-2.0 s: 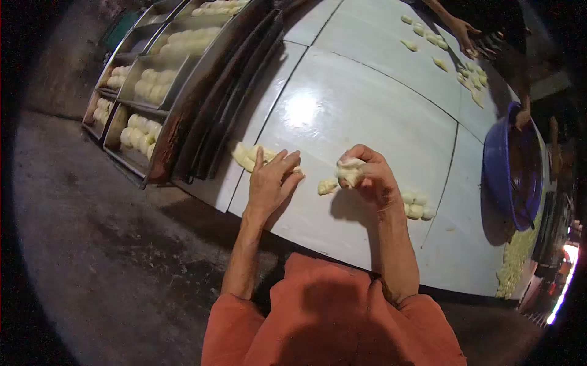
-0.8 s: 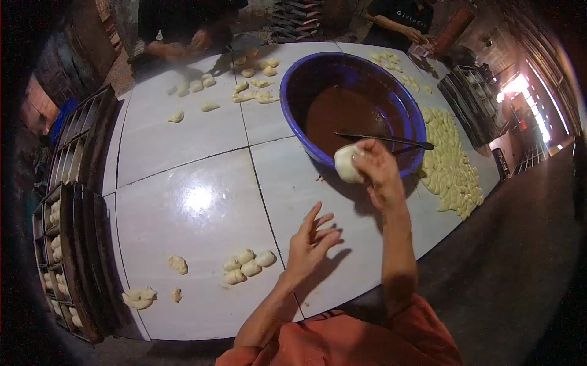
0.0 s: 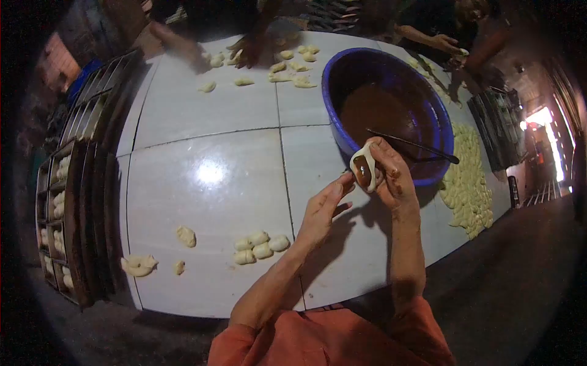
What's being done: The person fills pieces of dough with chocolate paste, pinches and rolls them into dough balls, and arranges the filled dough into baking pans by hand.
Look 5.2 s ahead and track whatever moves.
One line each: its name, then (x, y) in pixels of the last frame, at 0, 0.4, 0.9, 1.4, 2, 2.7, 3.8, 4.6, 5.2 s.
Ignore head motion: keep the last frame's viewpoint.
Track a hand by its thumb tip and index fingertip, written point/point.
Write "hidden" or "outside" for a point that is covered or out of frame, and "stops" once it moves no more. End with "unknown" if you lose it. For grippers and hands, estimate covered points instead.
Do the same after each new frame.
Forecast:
dough piece for filling: (364, 168) (293, 205) (265, 221) (272, 233) stops
dough piece for filling: (186, 236) (186, 236) (186, 236) (186, 236) (186, 236) (186, 236) (206, 248) (365, 171) (374, 149)
left hand: (338, 184)/(347, 178) (277, 206)/(280, 199) (253, 205)/(258, 200) (264, 228)/(270, 220) (263, 248)/(250, 218) (181, 269)/(166, 257) (195, 254)/(200, 246) (321, 227)/(293, 189) (305, 218)/(303, 207)
right hand: (373, 142)/(366, 145) (285, 216)/(288, 190) (266, 226)/(262, 214) (265, 223)/(275, 217) (277, 232)/(277, 225) (179, 236)/(179, 219) (196, 248)/(197, 242) (379, 158)/(373, 150) (367, 132)/(366, 138)

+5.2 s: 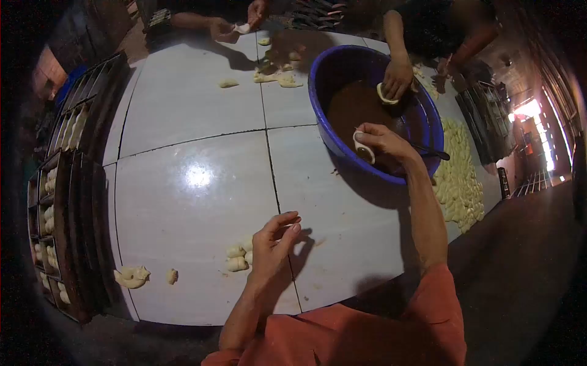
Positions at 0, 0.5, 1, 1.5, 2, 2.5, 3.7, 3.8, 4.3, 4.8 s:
dough piece for filling: (364, 148) (315, 202) (260, 220) (262, 234) (272, 246) (282, 246) (227, 266) stops
curved lump of dough: (132, 276) (132, 276) (132, 276) (132, 276) (132, 276) (132, 276) (127, 278) stops
left hand: (297, 223)/(294, 211) (297, 200)/(309, 194) (257, 215)/(257, 201) (257, 229)/(262, 218) (273, 240)/(275, 227) (234, 234)/(227, 214) (132, 283)/(123, 273) (132, 284)/(123, 272) (141, 279)/(129, 265) (145, 278)/(140, 269)
right hand: (357, 132)/(356, 138) (327, 183)/(317, 182) (264, 221)/(262, 212) (262, 244)/(260, 227) (273, 235)/(278, 226) (289, 238)/(288, 235) (136, 278)/(138, 274) (129, 263)/(132, 261) (131, 278)/(133, 269) (136, 281)/(139, 279)

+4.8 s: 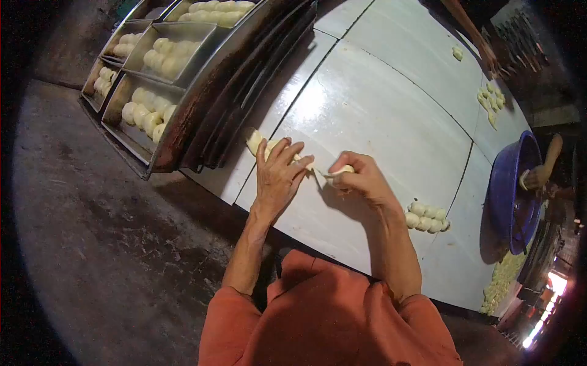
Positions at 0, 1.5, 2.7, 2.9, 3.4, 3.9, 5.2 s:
dough piece for filling: (341, 173) (517, 212) (480, 207) (473, 202) (477, 211) (465, 224) hidden
cluster of filled dough balls: (427, 218) (427, 218) (427, 218) (427, 218) (427, 218) (427, 218) (439, 222)
left hand: (305, 169)/(311, 156) (475, 242)/(474, 221) (475, 201)/(472, 196) (475, 204)/(473, 193) (481, 209)/(476, 204) (471, 229)/(468, 217) (424, 238)/(451, 197)
right hand: (336, 174)/(336, 174) (524, 207)/(520, 204) (477, 214)/(488, 200) (471, 207)/(475, 199) (475, 218)/(480, 209) (473, 213)/(469, 220) (442, 241)/(461, 205)

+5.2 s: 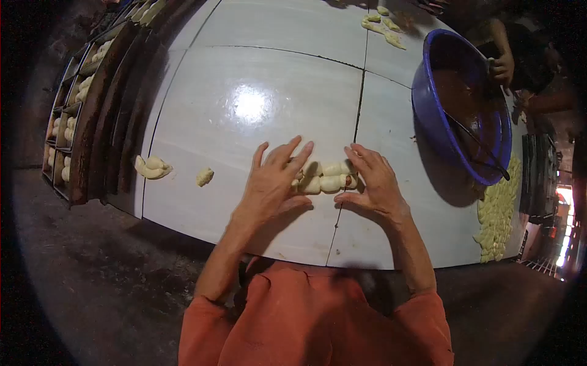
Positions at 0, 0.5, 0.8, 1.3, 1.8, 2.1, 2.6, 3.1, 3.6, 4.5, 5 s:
curved lump of dough: (152, 167) (152, 167) (152, 167) (152, 167) (152, 167) (152, 167) (152, 167) (152, 167) (158, 161) (226, 133) (230, 136)
cluster of filled dough balls: (326, 178) (309, 178) (315, 175) (240, 182) (41, 103) (70, 94) (67, 94) (67, 94) (67, 94) hidden hidden
left hand: (308, 201)/(311, 141) (299, 192)/(298, 145) (301, 185)/(302, 163) (203, 207)/(204, 176) (37, 118)/(38, 96) (67, 103)/(71, 87) (48, 106)/(47, 85) (78, 242)/(75, 209) (148, 174)/(139, 157) (212, 145)/(204, 103) (232, 164)/(230, 112)
right hand: (337, 199)/(349, 147) (319, 199)/(320, 155) (315, 185)/(317, 162) (232, 193)/(231, 169) (34, 110)/(41, 91) (61, 101)/(66, 91) (51, 75)/(53, 70) (146, 155)/(156, 140) (148, 143)/(151, 136) (224, 132)/(228, 122) (328, 185)/(338, 178)

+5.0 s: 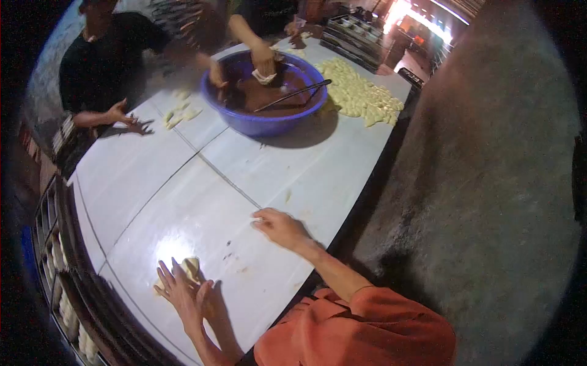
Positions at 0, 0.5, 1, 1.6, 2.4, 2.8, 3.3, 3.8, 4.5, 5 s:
large bunch of dough pieces: hidden (378, 114) (378, 114) (379, 114) (288, 160) (160, 215) stops
short strip of dough: hidden hidden hidden hidden hidden hidden hidden (369, 111) (379, 114) (300, 174)
left hand: (208, 281)/(171, 257) (363, 143)/(352, 139) (380, 106)/(364, 110) (381, 103)/(375, 107) (284, 158)/(275, 159) (139, 240)/(132, 247) (153, 256)/(133, 255) (375, 123)/(367, 121) (388, 115)/(382, 110) (298, 178)/(292, 166)
right hand: (255, 222)/(256, 213) (394, 132)/(393, 134) (388, 105)/(393, 105) (384, 104)/(384, 105) (301, 138)/(284, 138) (177, 184)/(177, 176) (268, 149)/(266, 151) (386, 107)/(386, 110) (388, 112)/(386, 107) (315, 166)/(309, 159)

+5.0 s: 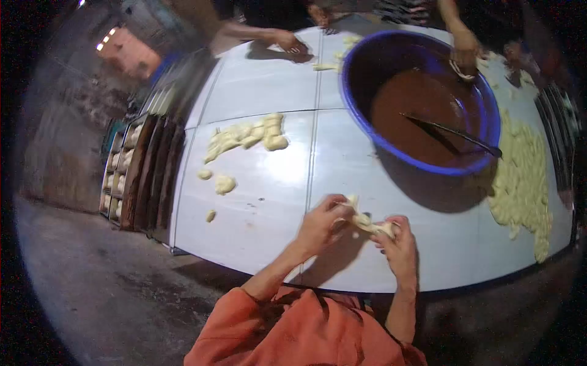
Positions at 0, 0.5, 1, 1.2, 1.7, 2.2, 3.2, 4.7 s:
short strip of dough: (365, 221) (250, 169) (245, 165) stops
dough piece for filling: hidden (265, 180) (261, 198) (268, 201) (269, 198) (362, 135) (309, 148) (231, 204)
left hand: (346, 223)/(352, 208) (236, 174)/(236, 158) (256, 202)/(265, 195) (257, 203)/(266, 196) (258, 198)/(265, 170) (308, 201)/(304, 166) (283, 160)/(307, 157) (229, 203)/(236, 197)
right hand: (377, 231)/(386, 218) (260, 176)/(265, 174) (254, 197)/(267, 179) (268, 199)/(276, 188) (268, 197)/(283, 185) (369, 120)/(375, 113) (316, 120)/(315, 117) (234, 195)/(238, 194)

